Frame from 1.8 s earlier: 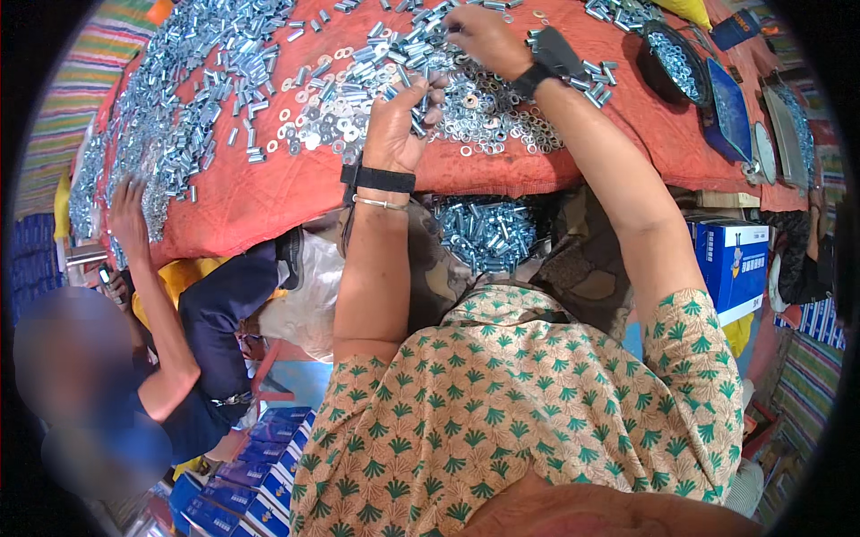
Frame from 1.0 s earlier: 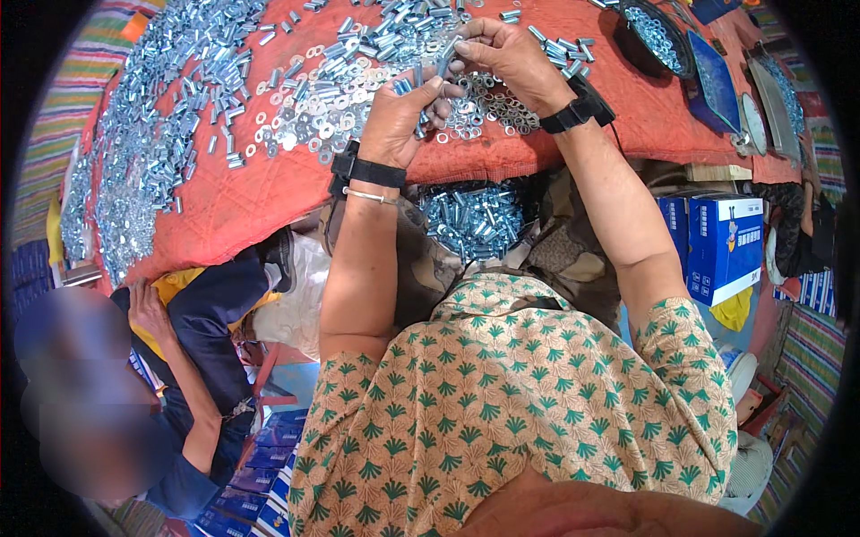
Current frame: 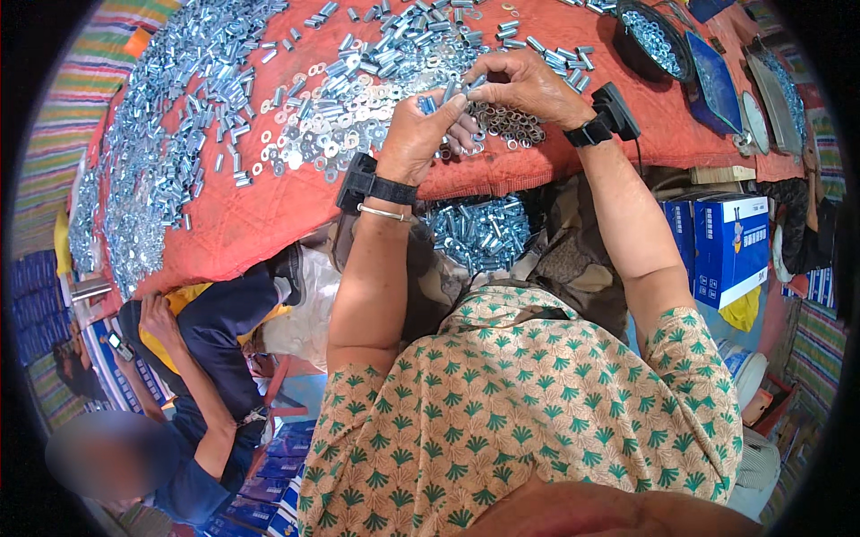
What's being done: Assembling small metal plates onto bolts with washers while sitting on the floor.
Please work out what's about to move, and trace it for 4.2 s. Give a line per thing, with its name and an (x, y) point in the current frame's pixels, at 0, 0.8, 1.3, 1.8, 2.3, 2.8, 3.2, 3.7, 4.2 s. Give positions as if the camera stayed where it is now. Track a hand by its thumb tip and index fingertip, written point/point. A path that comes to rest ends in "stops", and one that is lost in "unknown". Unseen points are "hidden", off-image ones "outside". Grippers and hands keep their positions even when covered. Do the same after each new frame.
bunch of silver sleeve bolts: (433, 102) (359, 97) (362, 96) (400, 97) (401, 97) (389, 93) (398, 93) (420, 98) (401, 94)
silver threaded bolt: (465, 90) (382, 71) (385, 70) (433, 79) (432, 74) (419, 74) (430, 75) (455, 81) (433, 72)
left hand: (466, 99)/(470, 106) (381, 75)/(388, 76) (383, 74)/(390, 77) (427, 82)/(435, 88) (426, 80)/(439, 83) (413, 75)/(425, 74) (425, 77)/(433, 79) (446, 87)/(455, 92) (427, 78)/(437, 77)
right hand: (474, 94)/(472, 85) (477, 75)/(473, 66) (441, 105)/(448, 93) (480, 51)/(482, 50) (469, 50)/(471, 46) (463, 86)/(463, 77) (466, 69)/(469, 65) (464, 54)/(467, 48) (528, 36)/(529, 32)

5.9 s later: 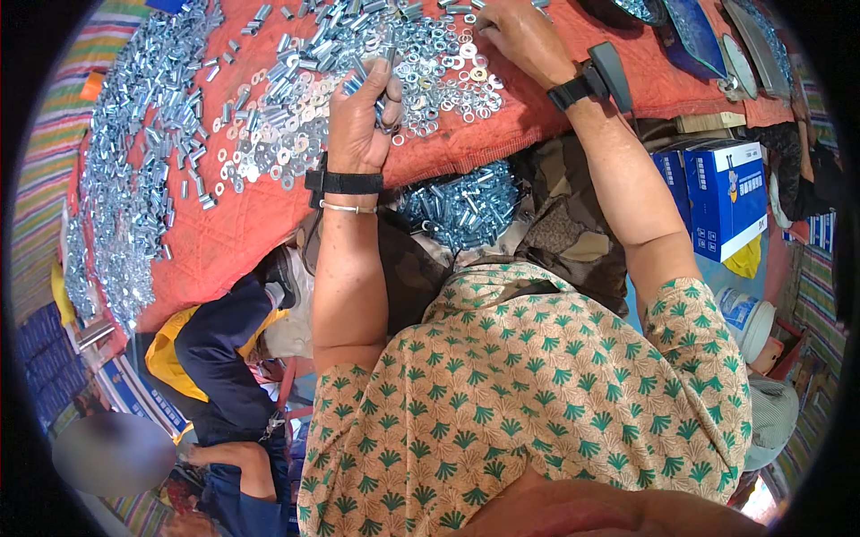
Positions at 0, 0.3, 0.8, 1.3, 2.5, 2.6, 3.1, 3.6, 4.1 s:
small silver hex nut: hidden hidden hidden hidden hidden hidden hidden (441, 4) (423, 17)
right hand: (483, 32)/(481, 27) (471, 47)/(467, 40) (500, 22)/(500, 20) (481, 36)/(484, 30) (467, 0)/outside (459, 8)/(454, 3) (476, 6)/(470, 2) (453, 6)/outside (430, 23)/(429, 16)

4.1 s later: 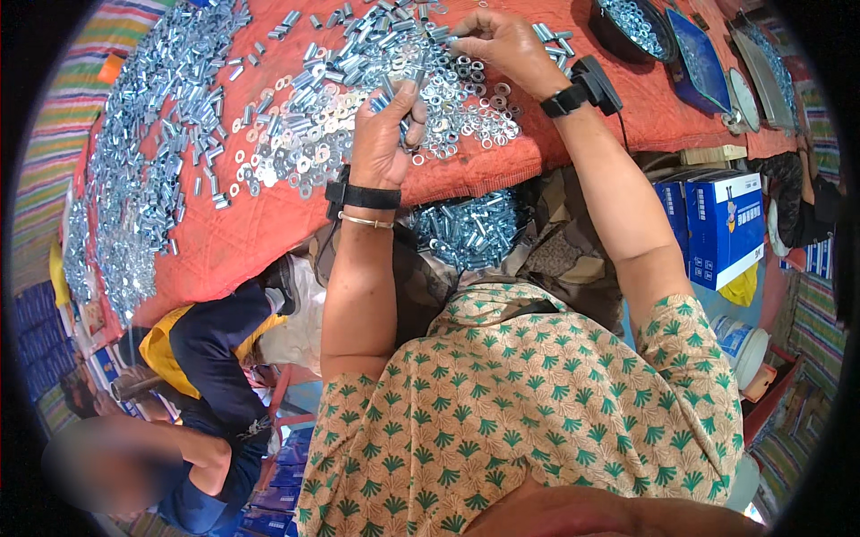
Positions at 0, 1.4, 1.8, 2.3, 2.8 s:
silver threaded bolt: (418, 78) (435, 86) stops
small silver hex nut: (450, 40) (442, 65) stops
left hand: (411, 85)/(414, 88) (428, 93)/(426, 94) stops
right hand: (457, 47)/(456, 40) (439, 75)/(438, 63) (436, 77)/(437, 66) (436, 79)/(434, 65) (436, 72)/(434, 62)

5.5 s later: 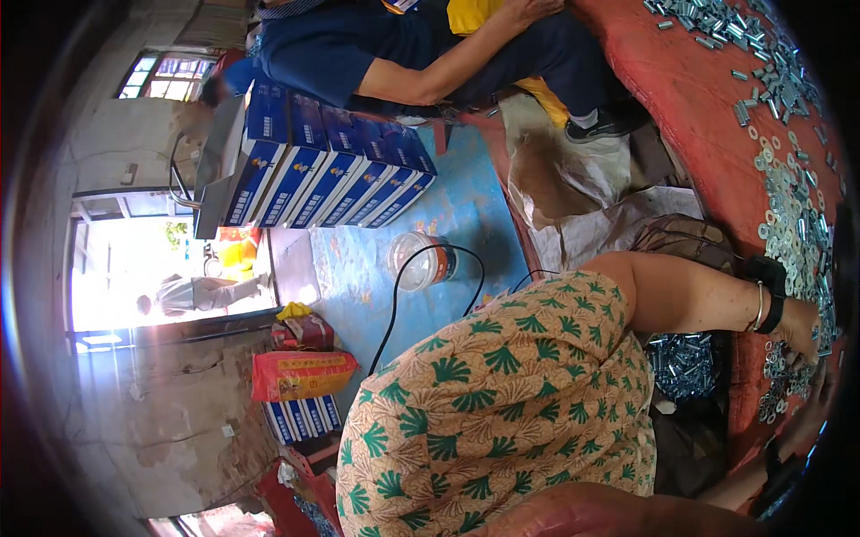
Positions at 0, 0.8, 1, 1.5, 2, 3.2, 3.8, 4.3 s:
bunch of silver sleeve bolts: hidden hidden (803, 332) (798, 341) (803, 338) (798, 332) (784, 352) (803, 350)
silver threaded bolt: hidden hidden hidden (804, 368) (808, 371) (805, 361) (785, 382) (801, 368)
left hand: (809, 365)/(801, 367) (800, 376)/(795, 370) (803, 362)/(797, 358) (795, 373)/(789, 372) (801, 370)/(797, 370) (796, 360)/(791, 360) (780, 370)/(781, 361) (797, 358)/(802, 343)

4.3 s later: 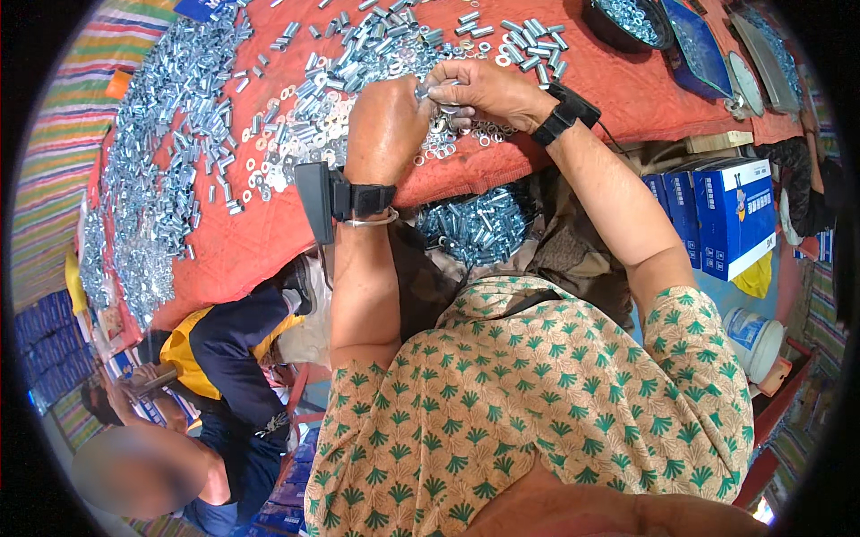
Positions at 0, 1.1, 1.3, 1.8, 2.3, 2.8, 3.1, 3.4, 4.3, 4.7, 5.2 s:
bunch of silver sleeve bolts: (421, 93) (350, 74) (318, 78) (372, 89) (381, 88) (375, 84) (372, 87) (380, 86) (388, 90) (372, 84) (367, 84)
silver threaded bolt: (441, 87) (389, 73) (354, 44) (407, 56) (421, 56) (411, 62) (406, 61) (417, 59) (418, 64) (400, 57) (394, 53)
left hand: (429, 101)/(415, 97) (378, 77)/(358, 78) (353, 56)/(359, 62) (401, 74)/(404, 79) (413, 76)/(415, 79) (402, 66)/(408, 73) (399, 67)/(402, 77) (407, 69)/(410, 78) (413, 70)/(418, 79) (391, 66)/(399, 68) (385, 65)/(394, 64)
right hand: (430, 93)/(427, 95) (446, 54)/(449, 63) (446, 36)/(444, 29) (440, 18)/(433, 28) (434, 38)/(426, 43) (428, 46)/(421, 54) (451, 26)/(434, 26) (443, 41)/(429, 19) (429, 55)/(404, 31) (471, 19)/outside (458, 50)/(452, 44)

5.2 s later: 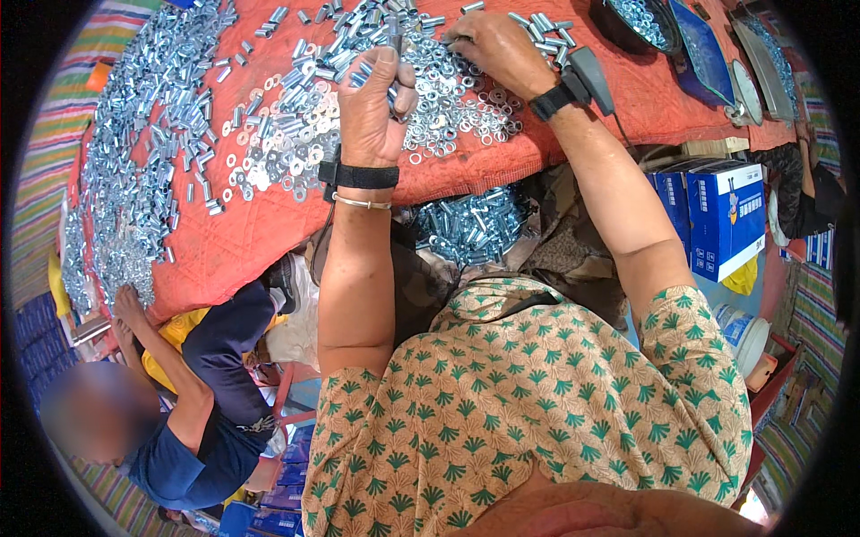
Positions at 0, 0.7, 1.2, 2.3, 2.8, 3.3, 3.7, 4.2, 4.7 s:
bunch of silver sleeve bolts: (363, 74) (382, 75) (393, 78) (395, 78) (396, 79) (393, 79) (387, 77) (360, 81) (420, 160)
silver threaded bolt: (395, 40) (423, 40) (436, 58) (439, 60) (437, 58) (433, 58) (424, 51) (388, 46) (471, 201)
small silver hex nut: (445, 39) (437, 18) (440, 39) (443, 37) (442, 34) (437, 32) (428, 23) (389, 32) (485, 223)
left hand: (384, 53)/(393, 52) (409, 57)/(416, 60) (432, 69)/(430, 74) (430, 66)/(429, 76) (430, 66)/(430, 74) (424, 65)/(425, 74) (416, 61)/(417, 72) (384, 55)/(388, 64) (452, 170)/(465, 168)
right hand: (460, 41)/(454, 34) (445, 18)/(443, 12) (446, 47)/(442, 39) (443, 43)/(444, 39) (444, 42)/(437, 36) (433, 37)/(443, 43) (426, 36)/(421, 22) (437, 34)/outside outside

